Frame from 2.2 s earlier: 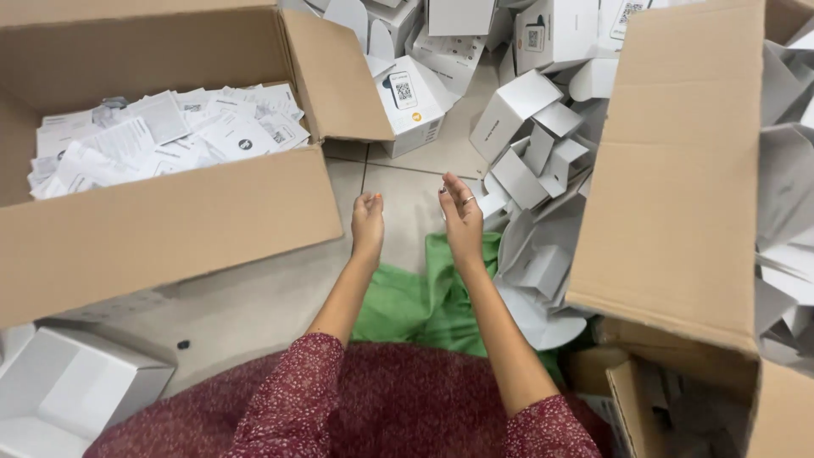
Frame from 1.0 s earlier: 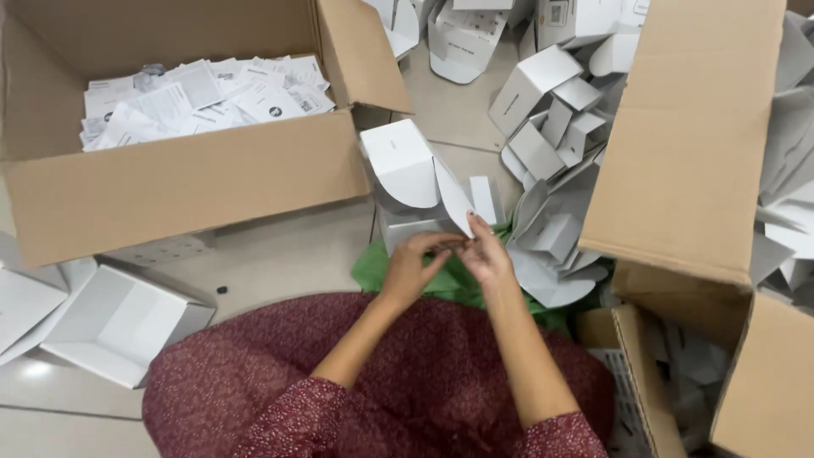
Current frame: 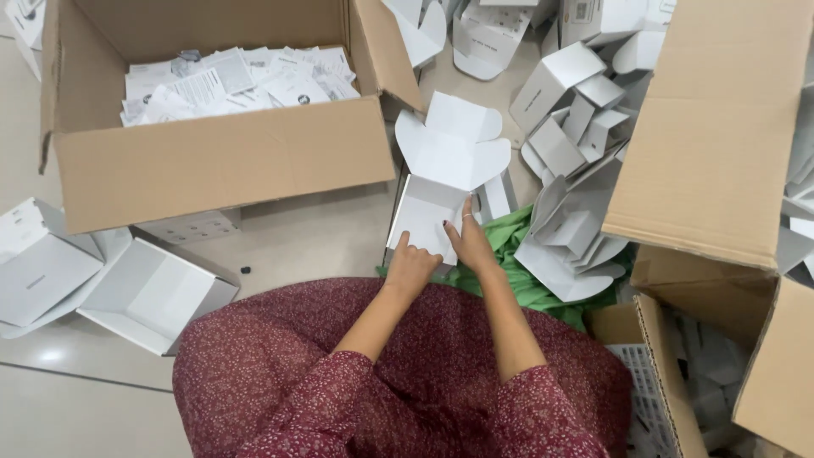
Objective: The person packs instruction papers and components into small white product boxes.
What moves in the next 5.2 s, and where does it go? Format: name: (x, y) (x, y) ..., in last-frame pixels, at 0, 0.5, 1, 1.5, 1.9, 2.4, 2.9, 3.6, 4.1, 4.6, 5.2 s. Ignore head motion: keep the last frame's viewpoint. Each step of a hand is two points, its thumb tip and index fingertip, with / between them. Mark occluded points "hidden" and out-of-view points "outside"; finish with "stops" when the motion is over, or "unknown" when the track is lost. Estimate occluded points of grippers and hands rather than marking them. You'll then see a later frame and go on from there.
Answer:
QR code leaflet: hidden hidden hidden hidden hidden hidden hidden hidden hidden (290, 112) (311, 46)
Jio logo booklet: hidden hidden hidden hidden hidden hidden hidden (268, 105) (292, 118) (287, 119) (267, 53)
left hand: (429, 261)/(431, 267) (411, 266)/(399, 235) (339, 228)/(299, 189) (277, 216)/(237, 179) (392, 181)/(389, 143) (406, 149)/(409, 116) (350, 78)/(348, 56) (242, 110)/(245, 102) (299, 123)/(266, 128) (276, 122)/(255, 111) (226, 41)/(227, 49)
right hand: (447, 226)/(473, 195) (480, 235)/(491, 201) (526, 273)/(550, 187) (490, 241)/(509, 144) (461, 163)/(479, 98) (424, 140)/(432, 108) (384, 104)/(385, 72) (299, 100)/(303, 94) (304, 129)/(313, 115) (295, 123)/(295, 107) (329, 45)/(333, 50)

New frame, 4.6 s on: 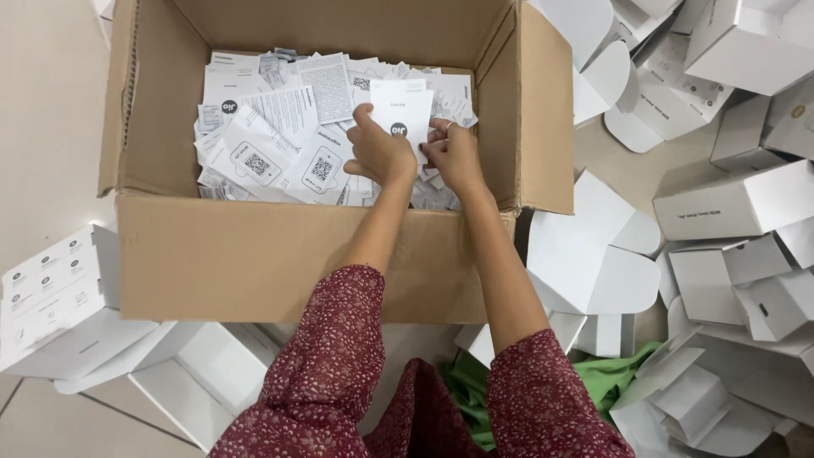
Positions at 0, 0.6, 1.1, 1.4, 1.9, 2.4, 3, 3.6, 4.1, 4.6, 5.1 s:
QR code leaflet: (420, 134) (542, 119) (670, 280) (645, 313) (558, 328) (507, 342) stops
Jio logo booklet: (399, 117) (413, 35) (491, 110) (447, 138) (447, 138) (447, 138) (447, 138) (437, 134) hidden hidden hidden
Jio logo booklet: hidden hidden hidden hidden hidden hidden (392, 132) (373, 128) (390, 76) (593, 202) (599, 315)
left hand: (397, 143)/(373, 118) (393, 59)/(389, 66) (529, 144)/(515, 140) (623, 281)/(611, 260) (534, 305)/(545, 294) (587, 260)/(587, 256) (403, 149)/(395, 143) (383, 149)/(388, 145) (372, 48)/(371, 44) (536, 179)/(527, 155) (567, 328)/(561, 300)
right hand: (421, 149)/(426, 124) (569, 118)/(563, 119) (694, 295)/(690, 272) (674, 327)/(668, 303) (577, 345)/(574, 338) (605, 284)/(604, 268) (428, 165)/(425, 167) (432, 184)/(420, 169) (445, 116)/(465, 73) (651, 204)/(653, 173) (635, 333)/(640, 298)

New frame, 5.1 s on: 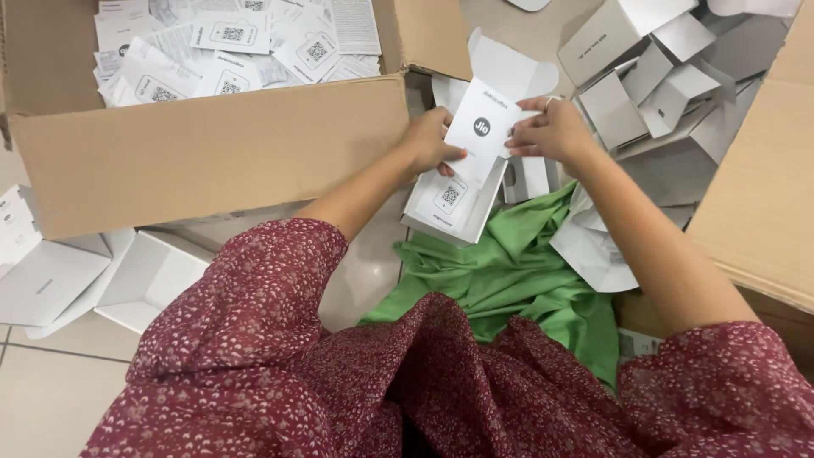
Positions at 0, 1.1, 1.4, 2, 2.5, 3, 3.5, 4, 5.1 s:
Jio logo booklet: (482, 129) (445, 205) stops
small white sachet: hidden hidden hidden hidden outside outside outside (454, 121) (483, 169)
left hand: (464, 152)/(455, 132) (400, 54)/(400, 51) (244, 13)/(246, 4) (159, 3)/outside (195, 15)/outside outside outside (453, 118)/(455, 109) (475, 171)/(475, 165)
right hand: (517, 136)/(519, 109) (446, 48)/(441, 32) (335, 4)/outside (267, 48)/(262, 28) (262, 68)/(263, 49) (257, 48)/(260, 30) outside (472, 141)/(464, 133) (491, 176)/(486, 164)

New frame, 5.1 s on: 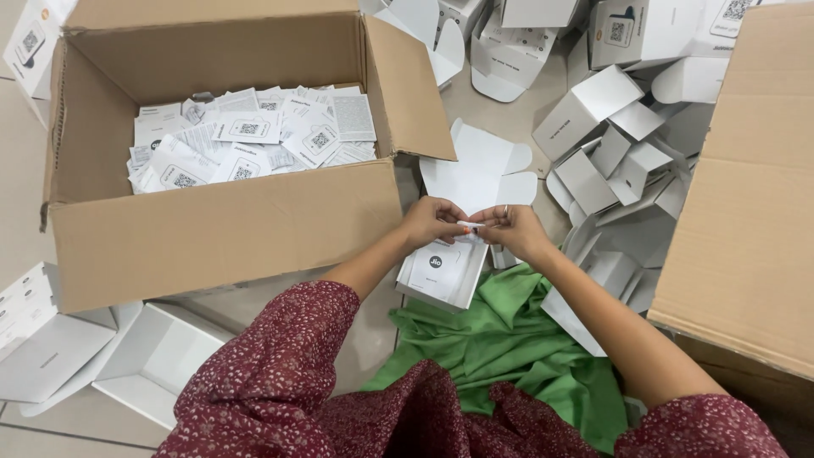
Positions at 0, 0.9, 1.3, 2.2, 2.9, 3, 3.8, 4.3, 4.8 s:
white product box with hinged lid: (449, 252) (449, 252) (450, 241) (457, 224) (469, 241) stops
small white sachet: (468, 226) (442, 233) (447, 236) (462, 246) stops
folded white cardboard insert with slot: (514, 240) (514, 240) (514, 240) (514, 240) (514, 240) (514, 240) (529, 232) (535, 203) (547, 196)
left hand: (465, 228)/(465, 223) (444, 235)/(437, 217) (425, 253)/(423, 240) (516, 230)/(517, 218) (451, 183)/(451, 171) (454, 193)/(453, 182) (505, 229)/(520, 227) (500, 211)/(507, 204) (515, 204)/(482, 166)
right hand: (479, 232)/(473, 221) (476, 236)/(476, 224) (465, 274)/(470, 265) (571, 253)/(575, 235) (513, 202)/(513, 186) (515, 219)/(513, 205) (508, 272)/(507, 262) (541, 222)/(543, 221) (593, 224)/(582, 218)

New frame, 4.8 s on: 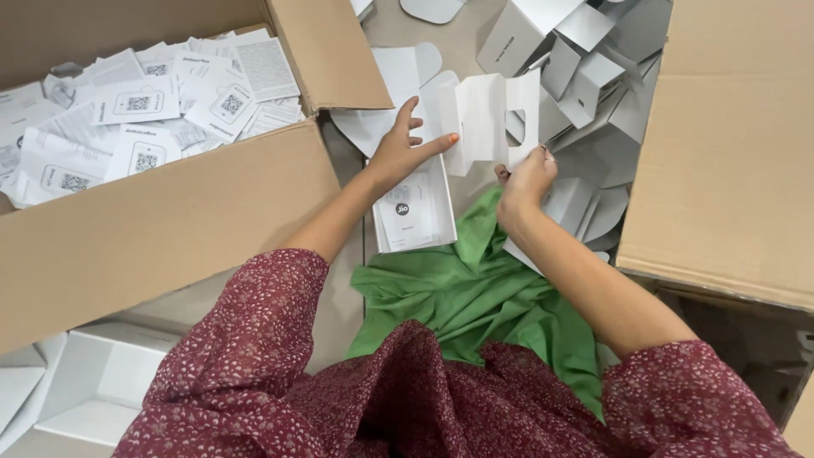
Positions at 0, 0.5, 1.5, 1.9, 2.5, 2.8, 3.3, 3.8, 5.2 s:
folded white cardboard insert with slot: (491, 121) (434, 174) (422, 185) (415, 204) (416, 211) (411, 210) (405, 197) (414, 181) (408, 186)
left hand: (450, 138)/(412, 98) (409, 157)/(402, 134) (420, 193)/(367, 152) (393, 194)/(395, 171) (397, 199)/(394, 190) (380, 195)/(384, 193) (383, 180)/(386, 175) (402, 200)/(406, 197) outside
right hand: (540, 146)/(528, 140) (482, 104)/(476, 109) (454, 178)/(449, 148) (444, 191)/(437, 171) (446, 197)/(441, 173) (440, 187)/(437, 177) (430, 194)/(429, 183) (426, 213)/(430, 202) unknown

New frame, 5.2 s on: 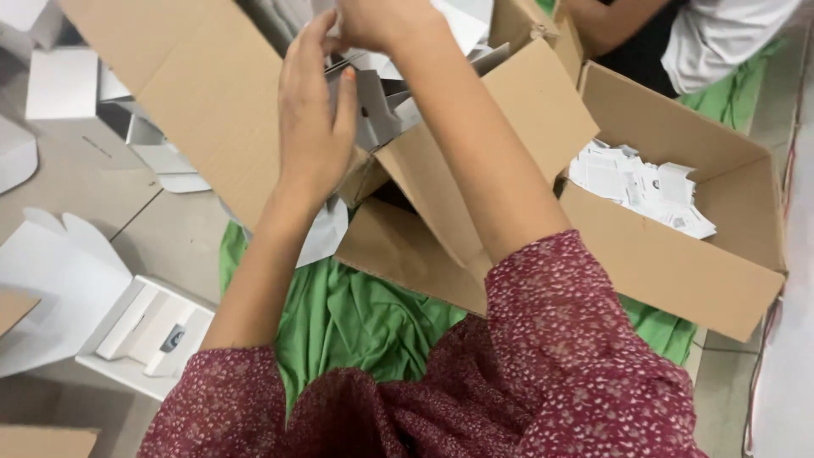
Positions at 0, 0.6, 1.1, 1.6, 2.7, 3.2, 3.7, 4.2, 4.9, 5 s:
white cardboard cover insert with printed icons: hidden hidden outside (65, 336) (159, 321) (164, 316) (171, 323) (161, 328) (168, 320) (172, 323)
left hand: (352, 77)/(329, 15) (265, 60)/outside outside outside/(24, 345) (115, 350)/(116, 352) (112, 357)/(113, 349) (124, 364)/(121, 352) (198, 350)/(121, 328) (204, 341)/(129, 316) (205, 351)/(121, 319)

